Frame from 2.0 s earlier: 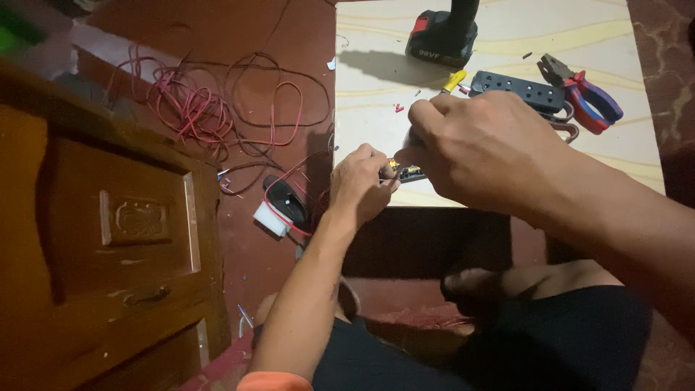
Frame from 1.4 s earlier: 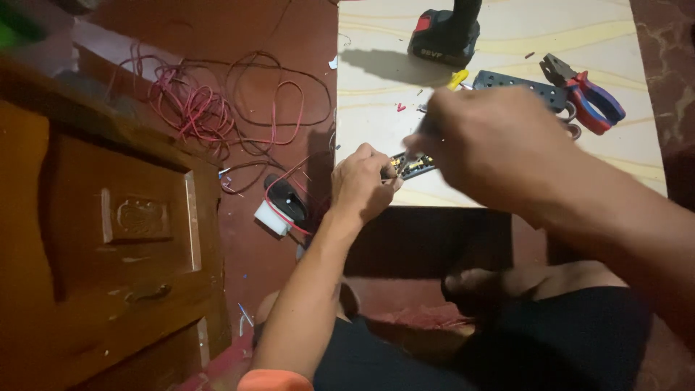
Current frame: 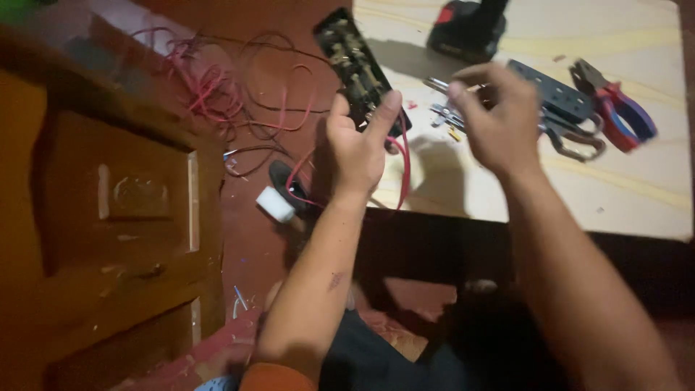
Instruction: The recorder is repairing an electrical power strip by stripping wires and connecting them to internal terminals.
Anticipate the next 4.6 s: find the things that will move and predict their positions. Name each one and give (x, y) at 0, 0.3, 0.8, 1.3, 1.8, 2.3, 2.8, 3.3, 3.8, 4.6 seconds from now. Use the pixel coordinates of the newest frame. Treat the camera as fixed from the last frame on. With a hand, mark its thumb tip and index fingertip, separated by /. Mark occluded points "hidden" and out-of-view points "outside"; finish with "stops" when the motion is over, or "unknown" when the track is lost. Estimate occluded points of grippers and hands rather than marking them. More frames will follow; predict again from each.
black power strip base with brass terminals: (359, 72) (322, 93) (353, 168) (376, 170) (382, 175) (386, 180) (384, 180) (383, 189) (383, 183) (379, 177)
long red electrical cable: (406, 168) (398, 144) (406, 148) (416, 145) (415, 141) (421, 149) (420, 143) (425, 150) (414, 154) (418, 153)
left hand: (402, 101)/(391, 95) (363, 108)/(349, 103) (371, 164)/(355, 138) (391, 173)/(389, 168) (388, 161)/(388, 171) (390, 156)/(392, 173) (387, 154)/(386, 176) (391, 166)/(389, 183) (404, 188)/(392, 178) (402, 180)/(389, 177)
right hand: (451, 90)/(455, 82) (400, 146)/(398, 124) (405, 146)/(398, 140) (407, 154)/(415, 143) (406, 149)/(409, 147) (405, 157)/(414, 146) (423, 142)/(425, 140) (419, 159)/(424, 149) (407, 164)/(415, 154) (405, 171)/(411, 157)

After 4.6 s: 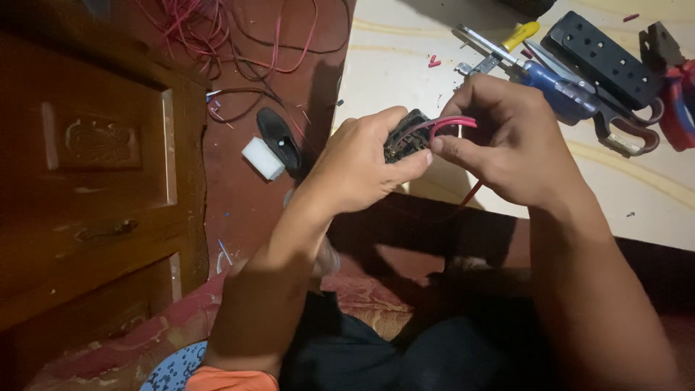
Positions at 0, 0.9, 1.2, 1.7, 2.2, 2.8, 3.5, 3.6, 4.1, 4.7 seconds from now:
black power strip base with brass terminals: (400, 146) (391, 149) (394, 145) (396, 147) (397, 147) (402, 152) (395, 170) (395, 168) (403, 142) (387, 177)
long red electrical cable: (456, 122) (454, 132) (460, 140) (456, 140) (447, 135) (426, 138) (437, 127) (438, 127) (447, 133) (451, 136)
left hand: (430, 155)/(410, 146) (425, 165)/(414, 158) (424, 169)/(403, 132) (423, 167)/(401, 146) (419, 163)/(401, 151) (425, 166)/(405, 153) (414, 139)/(410, 154) (412, 137)/(406, 153) (418, 147)/(405, 162) (407, 134)/(408, 163)
right hand: (435, 143)/(445, 125) (437, 150)/(436, 139) (446, 153)/(447, 152) (444, 156)/(446, 149) (447, 143)/(453, 131) (426, 144)/(436, 138) (429, 155)/(429, 129) (426, 154)/(429, 130) (436, 144)/(434, 138) (439, 150)/(439, 147)

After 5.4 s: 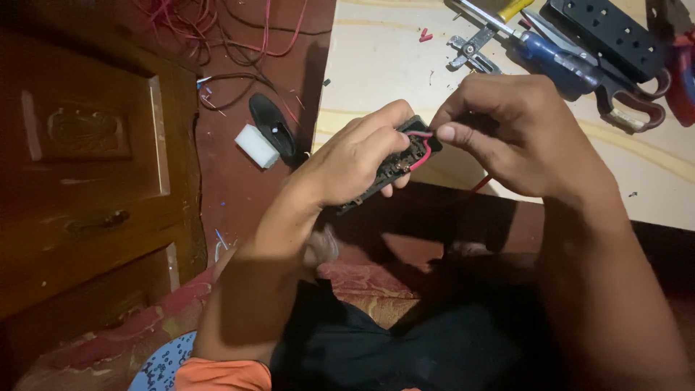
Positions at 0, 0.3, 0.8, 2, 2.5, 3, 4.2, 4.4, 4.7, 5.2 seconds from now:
black power strip base with brass terminals: (389, 171) (392, 168) (405, 160) (413, 160) (418, 152) (422, 138) (422, 158) (421, 156) (389, 182) (416, 161)
long red electrical cable: (432, 136) (426, 137) (422, 155) (423, 155) (419, 164) (417, 168) (425, 161) (450, 121) (452, 119) (447, 126)
left hand: (401, 131)/(413, 144) (404, 127)/(418, 141) (413, 132)/(417, 152) (413, 135)/(411, 156) (415, 130)/(413, 141) (417, 137)/(411, 147) (419, 137)/(421, 152) (422, 133)/(421, 153) (412, 130)/(422, 158) (421, 133)/(421, 153)
right hand: (439, 134)/(442, 124) (446, 131)/(437, 129) (435, 144)/(439, 133) (434, 141)/(445, 131) (434, 145)/(447, 134) (438, 149)/(452, 138) (432, 136)/(445, 134) (432, 132)/(445, 131) (434, 131)/(440, 136) (433, 138)/(438, 138)

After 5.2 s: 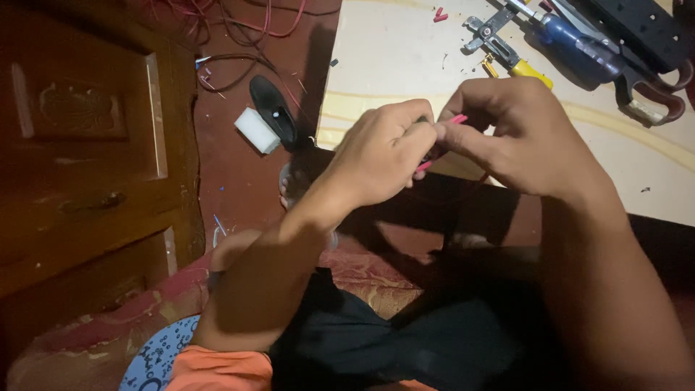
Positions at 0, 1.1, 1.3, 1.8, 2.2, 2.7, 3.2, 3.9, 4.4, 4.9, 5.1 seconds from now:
black power strip base with brass terminals: (425, 155) (435, 132) (438, 131) (383, 157) outside (371, 5) (381, 15) (317, 47) (312, 40) (291, 45) (305, 52)
long red electrical cable: (457, 121) (469, 119) (471, 117) (459, 110) (424, 104) (410, 113) (412, 122) (375, 132) (379, 127) (369, 129) (372, 124)
left hand: (430, 127)/(430, 148) (431, 135)/(424, 143) (432, 134)/(425, 138) (352, 104)/(410, 101) (372, 102)/(379, 44) (386, 97)/(390, 60) (389, 99)/(396, 79) (311, 50)/(355, 17) (310, 54)/(353, 17) (285, 48)/(321, 11) (291, 48)/(339, 23)
right hand: (443, 132)/(447, 133) (453, 134)/(455, 120) (452, 132)/(455, 117) (476, 105)/(465, 119) (436, 118)/(419, 121) (417, 127)/(414, 128) (413, 129)/(411, 104) (381, 149)/(374, 138) (388, 127)/(377, 147) (386, 126)/(371, 133) (381, 126)/(374, 133)

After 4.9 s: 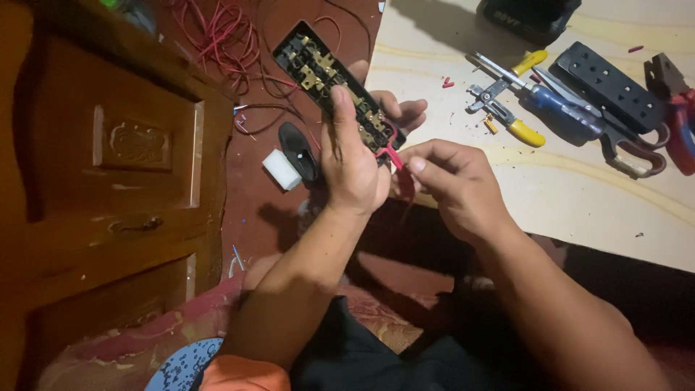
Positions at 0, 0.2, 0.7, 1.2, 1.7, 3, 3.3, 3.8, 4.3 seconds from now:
black power strip base with brass terminals: (338, 90) (348, 96) (343, 82) (380, 82) (405, 99) (436, 110) (431, 110) (444, 109) (437, 103)
black power strip cover with socket holes: (608, 87) (608, 87) (608, 87) (616, 74) (623, 96) (453, 100) (446, 100) (461, 104) (449, 98)
long red electrical cable: (397, 162) (401, 158) (393, 153) (411, 176) (425, 183) hidden hidden (453, 197) (459, 195)
left hand: (334, 93)/(364, 64) (338, 93)/(378, 74) (336, 84)/(384, 82) (354, 84)/(410, 73) (376, 102)/(436, 100) (417, 115)/(457, 106) (420, 122)/(450, 116) (443, 126)/(466, 118) (449, 125)/(447, 96)
right hand: (413, 161)/(399, 166) (409, 160)/(402, 166) (406, 156)/(404, 172) (616, 99)/(645, 64) (593, 131)/(638, 63) (438, 152)/(470, 115) (434, 152)/(462, 119) (459, 138)/(477, 111) (479, 123)/(471, 117)

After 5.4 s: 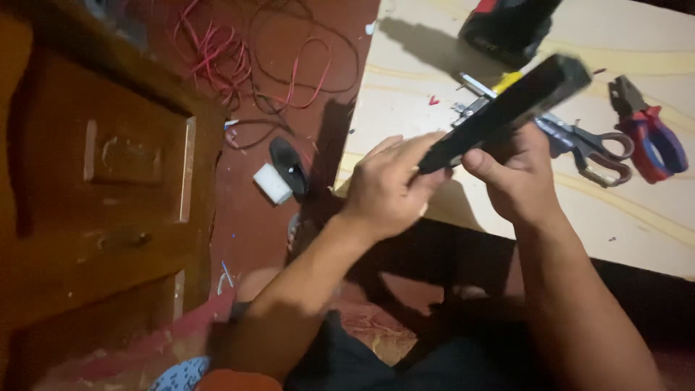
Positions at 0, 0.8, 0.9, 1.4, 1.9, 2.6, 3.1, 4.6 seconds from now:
black power strip base with brass terminals: (505, 119) (449, 171) (438, 168) (417, 134) (336, 100) outside outside (346, 34)
black power strip cover with socket holes: (500, 108) (452, 165) (435, 164) (400, 132) (331, 102) outside outside (343, 31)
long red electrical cable: hidden (422, 240) (425, 252) (409, 228) (385, 163) (354, 98) (379, 103) (385, 171)
left hand: (450, 175)/(442, 137) (453, 179)/(456, 161) (425, 152)/(454, 158) (381, 110)/(427, 130) (305, 84)/(339, 92) outside outside outside
right hand: (473, 152)/(466, 125) (451, 154)/(464, 142) (458, 148)/(460, 137) (435, 155)/(428, 127) (391, 172)/(380, 180) (359, 165)/(337, 139) (395, 94)/(378, 112) (398, 119)/(377, 135)

